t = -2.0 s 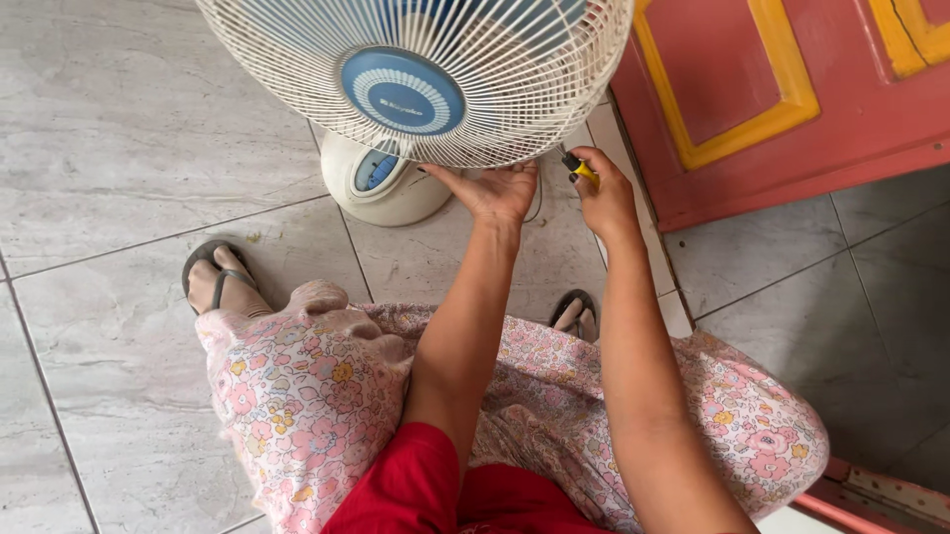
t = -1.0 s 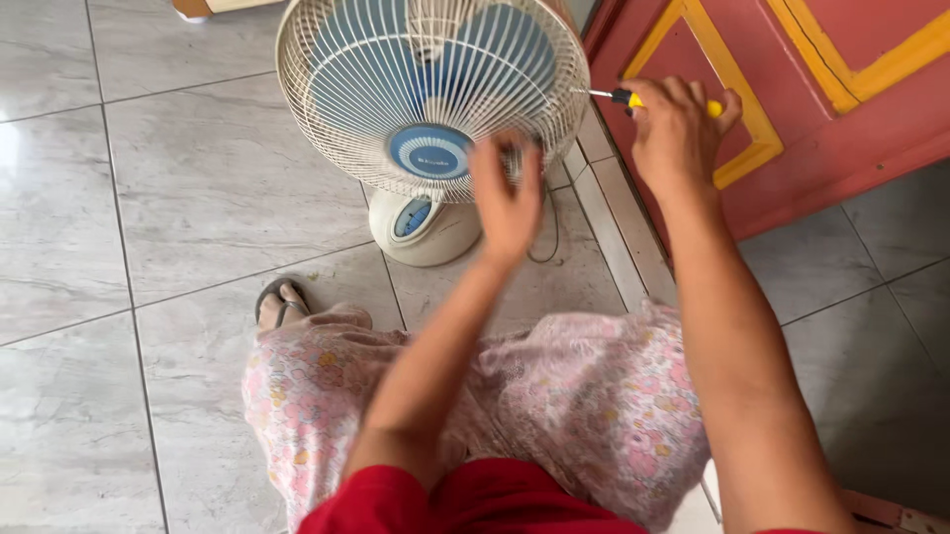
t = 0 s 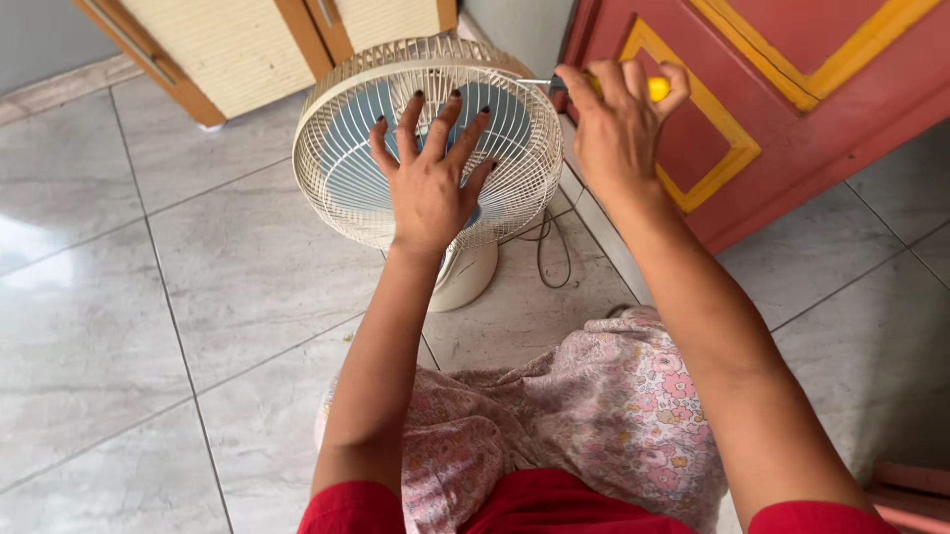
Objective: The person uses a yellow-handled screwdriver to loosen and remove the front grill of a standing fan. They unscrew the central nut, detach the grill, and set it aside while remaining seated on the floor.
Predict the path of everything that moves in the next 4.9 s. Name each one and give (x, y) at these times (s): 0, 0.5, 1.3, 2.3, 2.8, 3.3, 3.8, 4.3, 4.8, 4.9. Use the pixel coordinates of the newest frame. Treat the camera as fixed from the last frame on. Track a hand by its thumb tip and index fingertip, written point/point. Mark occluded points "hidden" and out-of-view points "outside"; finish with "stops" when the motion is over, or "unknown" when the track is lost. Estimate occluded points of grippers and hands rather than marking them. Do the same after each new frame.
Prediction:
yellow-handled screwdriver: (586, 85) (574, 102) (592, 76) (584, 95) (492, 88) (487, 94) (477, 90) (467, 93) stops
white wire front fan grill with blue center cap: (430, 171) (432, 183) (449, 186) (430, 189) (428, 190) (436, 199) (430, 199) stops
left hand: (492, 163)/(485, 112) (455, 132)/(392, 63) (475, 154)/(444, 106) (423, 155)/(400, 87) (432, 164)/(397, 88) (434, 181)/(402, 98) (428, 186)/(401, 109) (426, 186)/(399, 101) (432, 174)/(403, 112) (432, 169)/(407, 110)
right hand: (590, 95)/(566, 76) (580, 110)/(569, 83) (584, 85)/(570, 62) (578, 104)/(566, 82) (492, 91)/(478, 74) (487, 97)/(466, 90) (479, 96)/(455, 83) (473, 99)/(454, 83) (476, 100)/(455, 81) (483, 98)/(458, 80)

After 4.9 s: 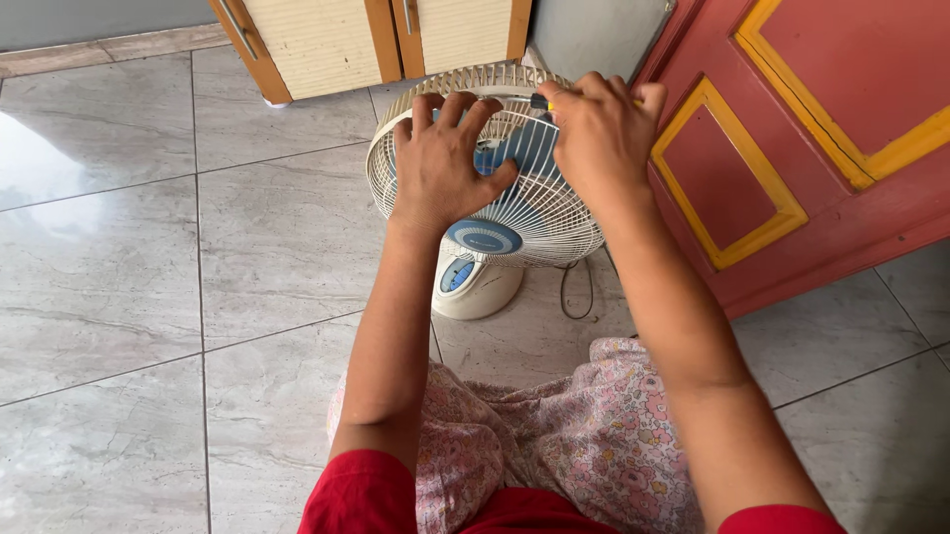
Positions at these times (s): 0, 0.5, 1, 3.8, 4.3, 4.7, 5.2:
yellow-handled screwdriver: (552, 104) (634, 165) (589, 247) (551, 274) (558, 277) (573, 291) (581, 298)
white wire front fan grill with blue center cap: (488, 196) (484, 190) (465, 176) (524, 196) (528, 200) (541, 214) (526, 241)
left hand: (506, 168)/(496, 108) (515, 151)/(485, 97) (517, 134)/(455, 59) unknown
right hand: (568, 110)/(547, 89) (632, 179)/(630, 155) (588, 250)/(585, 225) (597, 247)/(578, 227) (594, 249)/(574, 233) (601, 258)/(581, 260) (606, 266)/(588, 257)

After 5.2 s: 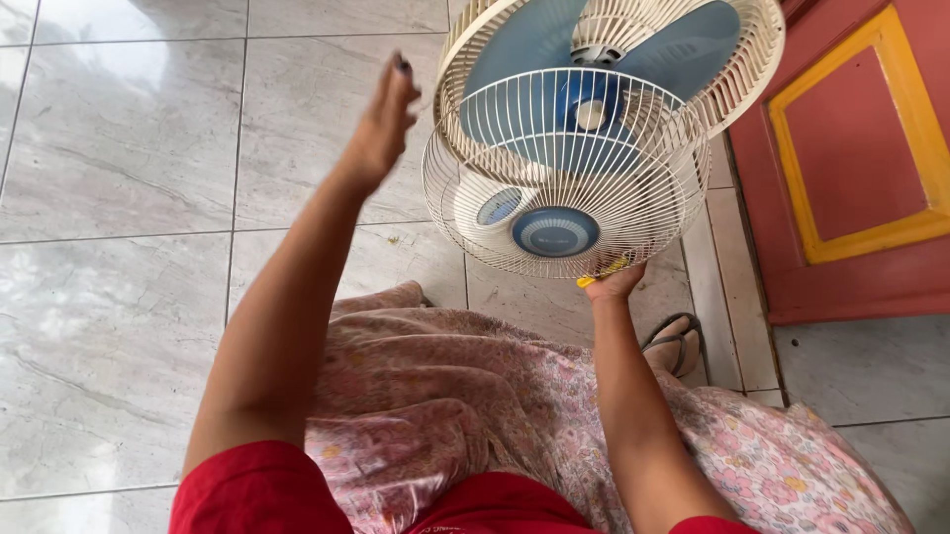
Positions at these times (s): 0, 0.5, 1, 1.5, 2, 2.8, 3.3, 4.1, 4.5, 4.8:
yellow-handled screwdriver: (606, 268) (619, 275) (646, 282) (674, 281) (677, 301) (607, 314) (601, 296) (601, 297) (598, 305) (591, 307)
white wire front fan grill with blue center cap: (561, 190) (561, 204) (578, 206) (585, 212) (547, 264) (537, 316) (537, 328) (543, 324) stops
left hand: (404, 73)/(391, 57) (447, 128)/(444, 162) (448, 145)/(457, 169) (442, 158)/(452, 182) (446, 238)/(444, 219) (436, 354)/(428, 300) (414, 359)/(422, 280) (413, 358)/(433, 270) (417, 356)/(428, 272) (425, 357)/(432, 275)
right hand: (645, 240)/(627, 224) (662, 252)/(639, 236) (683, 259)/(663, 245) (705, 264)/(692, 248) (699, 290)/(682, 254) (620, 323)/(607, 301) (627, 307)/(591, 296) (608, 317)/(588, 300) (607, 330)/(608, 298) (602, 304)/(608, 292)

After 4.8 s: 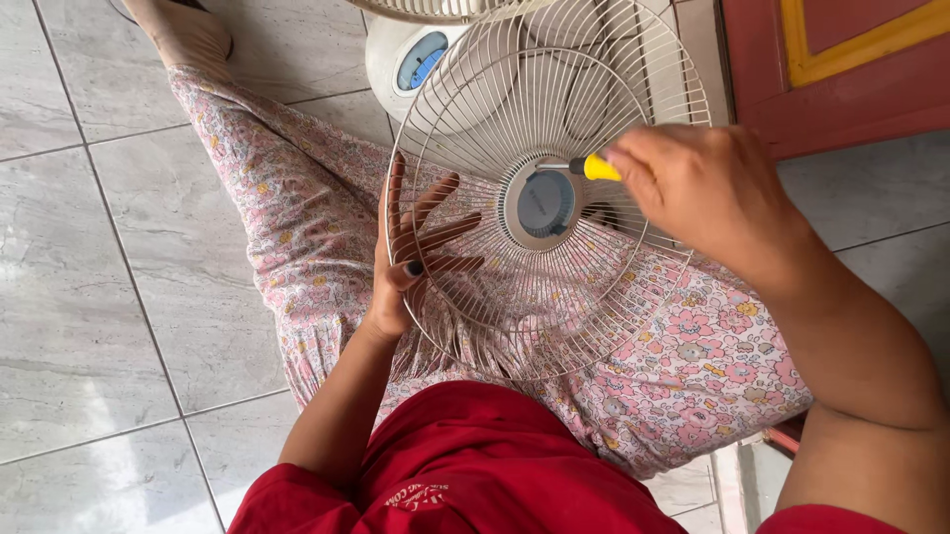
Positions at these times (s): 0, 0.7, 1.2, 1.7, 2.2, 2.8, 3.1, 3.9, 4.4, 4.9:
yellow-handled screwdriver: (601, 168) (634, 191) (618, 186) (614, 180) (612, 177) (607, 161) (602, 128) (600, 147) (546, 144) (535, 154)
white wire front fan grill with blue center cap: (546, 196) (506, 166) (502, 166) (510, 169) (513, 167) (502, 168) (510, 174) (503, 156) (476, 129) (484, 129)
left hand: (417, 266)/(396, 164) (326, 245)/(313, 133) (330, 243)/(313, 133) (367, 248)/(336, 137) (383, 245)/(345, 136) (355, 225)/(332, 140) (345, 239)/(335, 136) (312, 222)/(318, 139) (328, 260)/(277, 160) (325, 267)/(277, 162)
right hand: (615, 162)/(621, 145) (641, 205)/(658, 174) (621, 203)/(635, 168) (621, 178)/(651, 155) (624, 180)/(673, 162) (618, 156)/(653, 149) (642, 131)/(651, 99) (632, 168)/(628, 125) (574, 188)/(570, 176) (576, 191)/(560, 163)

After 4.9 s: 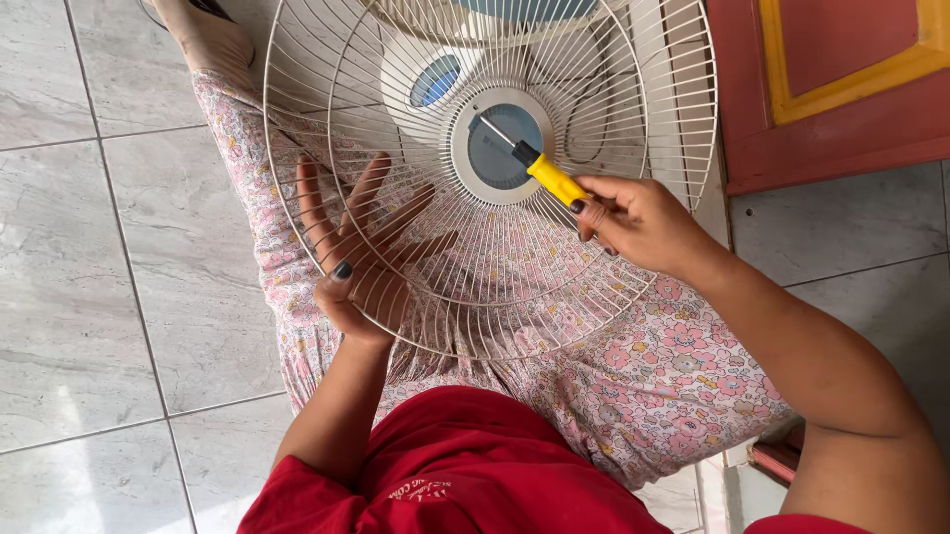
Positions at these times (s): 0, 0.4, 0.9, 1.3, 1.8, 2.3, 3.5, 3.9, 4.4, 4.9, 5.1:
yellow-handled screwdriver: (545, 172) (594, 164) (618, 165) (617, 180) (614, 189) (609, 188) (613, 172) (615, 171) (621, 163) stops
white wire front fan grill with blue center cap: (500, 145) (501, 154) (519, 168) (527, 174) (529, 177) (530, 180) (526, 178) (523, 175) stops
left hand: (344, 270)/(299, 169) (360, 264)/(307, 165) (392, 283)/(345, 169) (395, 288)/(352, 171) (397, 282)/(355, 168) (387, 278)/(351, 162) (358, 270)/(329, 159) (349, 264)/(323, 158) stops
right hand: (583, 208)/(568, 181) (619, 188)/(618, 156) (633, 170)/(644, 148) (624, 187)/(628, 162) (621, 197)/(625, 172) (619, 190)/(624, 170) (626, 177)/(635, 155) (628, 175)/(637, 150) (633, 173)/(642, 144) (627, 175)/(636, 143) (625, 175)/(636, 141)

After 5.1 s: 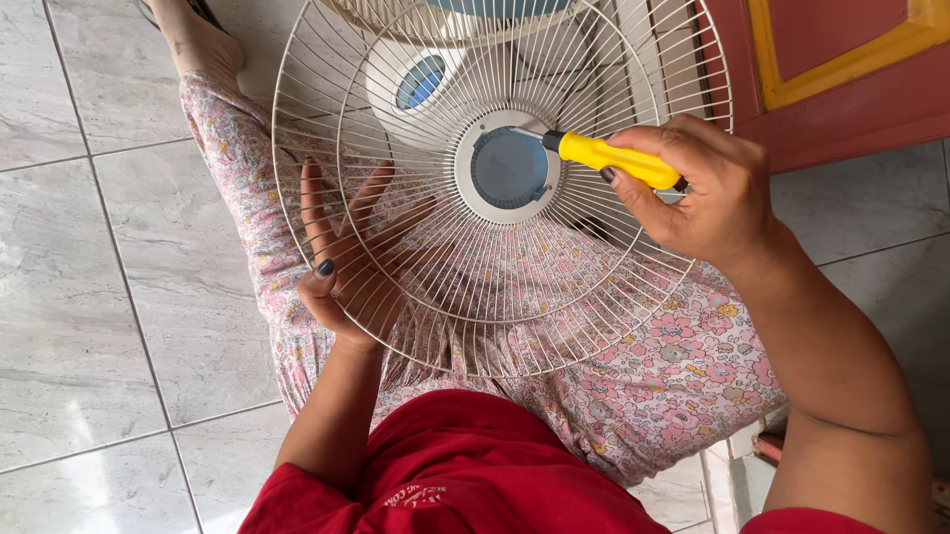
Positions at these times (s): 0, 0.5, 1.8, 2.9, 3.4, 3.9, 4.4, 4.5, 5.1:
yellow-handled screwdriver: (601, 154) (599, 155) (592, 168) (573, 182) (570, 172) (560, 179) (530, 180) (537, 172) (556, 156)
white wire front fan grill with blue center cap: (506, 168) (508, 168) (509, 171) (505, 165) (497, 157) (497, 160) (493, 162) (492, 163) (469, 162)
left hand: (330, 266)/(304, 163) (336, 270)/(306, 163) (341, 269)/(312, 165) (314, 255)/(308, 164) (311, 251)/(305, 165) (311, 240)/(312, 163) (299, 237)/(312, 165) (298, 239)/(310, 165) (345, 283)/(297, 177)
right hand: (614, 169)/(623, 134) (610, 170)/(617, 134) (606, 182)/(603, 146) (584, 207)/(573, 170) (577, 199)/(563, 165) (566, 204)/(552, 177) (542, 210)/(522, 180) (547, 200)/(528, 168) (556, 165)/(573, 140)

